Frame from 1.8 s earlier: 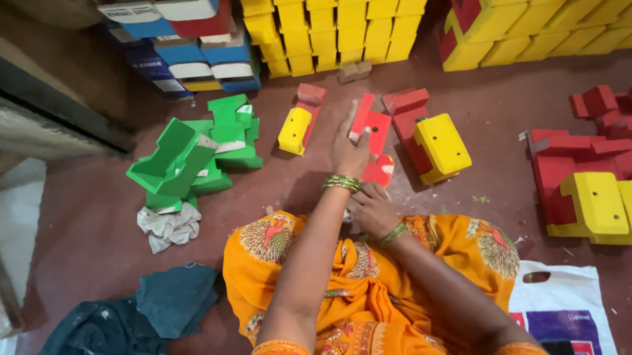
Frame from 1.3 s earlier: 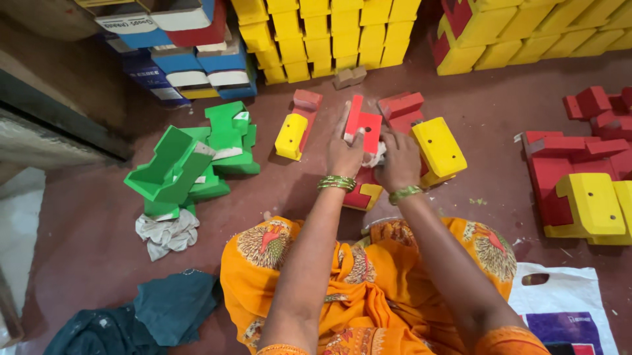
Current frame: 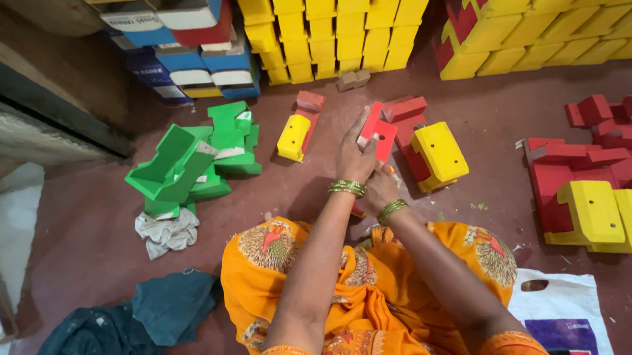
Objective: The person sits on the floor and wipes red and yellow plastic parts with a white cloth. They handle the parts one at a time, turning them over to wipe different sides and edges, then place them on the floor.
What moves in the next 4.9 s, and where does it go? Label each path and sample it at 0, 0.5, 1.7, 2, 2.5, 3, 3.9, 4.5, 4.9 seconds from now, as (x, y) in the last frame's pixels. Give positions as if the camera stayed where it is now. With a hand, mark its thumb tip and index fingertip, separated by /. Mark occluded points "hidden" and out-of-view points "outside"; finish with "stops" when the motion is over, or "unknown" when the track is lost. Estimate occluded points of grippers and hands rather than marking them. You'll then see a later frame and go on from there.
red and yellow toy truck body: (376, 148) (371, 142) (338, 156) (320, 168) (317, 175) (307, 177) (309, 179) (318, 188) (318, 192)
white wiping cloth: (395, 180) (355, 206) (341, 233) (388, 175) (362, 184) (380, 181) (380, 200) (375, 179) (362, 194)
left hand: (375, 137)/(366, 105) (366, 122)/(350, 94) (321, 117)/(300, 98) (294, 139)/(274, 121) (296, 157)/(276, 136) (272, 160)/(257, 147) (276, 163)/(261, 149) (295, 172)/(287, 152) (288, 174)/(282, 155)
right hand: (354, 189)/(354, 173) (364, 210)/(356, 198) (344, 230)/(342, 221) (389, 183)/(393, 165) (372, 202)/(364, 183) (384, 182)/(390, 165) (374, 195)/(375, 192) (372, 193)/(376, 176) (371, 209)/(367, 201)

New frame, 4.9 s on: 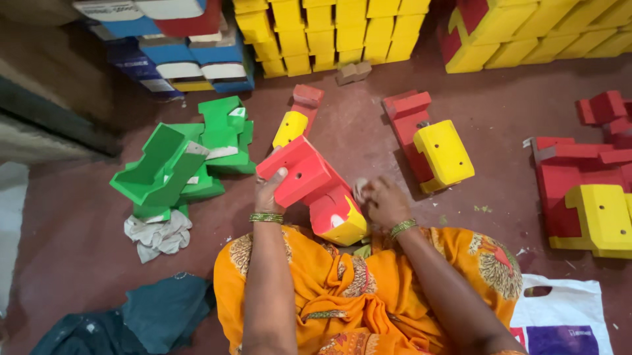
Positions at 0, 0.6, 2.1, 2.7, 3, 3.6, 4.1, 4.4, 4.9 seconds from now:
red and yellow toy truck body: (316, 189) (333, 189) (374, 182) (373, 192) (372, 184) (377, 183) (377, 193) (376, 184) (381, 190)
white wiping cloth: (361, 190) (369, 180) hidden (401, 213) (359, 211) (374, 208) (436, 145) (364, 202) (467, 151)
left hand: (284, 171)/(279, 150) (313, 174)/(307, 151) (366, 181)/(360, 159) (360, 200)/(357, 163) (338, 201)/(361, 167) (371, 206)/(364, 169) (367, 199)/(366, 170) (367, 201)/(364, 171) (370, 196)/(370, 170)
right hand: (370, 205)/(366, 197) (380, 193)/(374, 186) (359, 208)/(355, 196) (407, 221)/(398, 215) (377, 231)/(352, 223) (387, 219)/(358, 210) (428, 172)/(410, 160) (381, 220)/(358, 209) (459, 170)/(450, 149)

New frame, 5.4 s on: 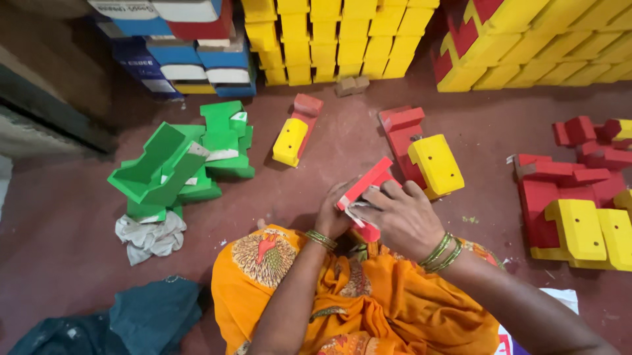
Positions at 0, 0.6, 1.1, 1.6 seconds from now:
white wiping cloth: (361, 208) (402, 182) (373, 196) (355, 183)
right hand: (376, 221)/(354, 208) (398, 212)/(392, 185) (390, 214)/(364, 196) (372, 202)/(344, 189)

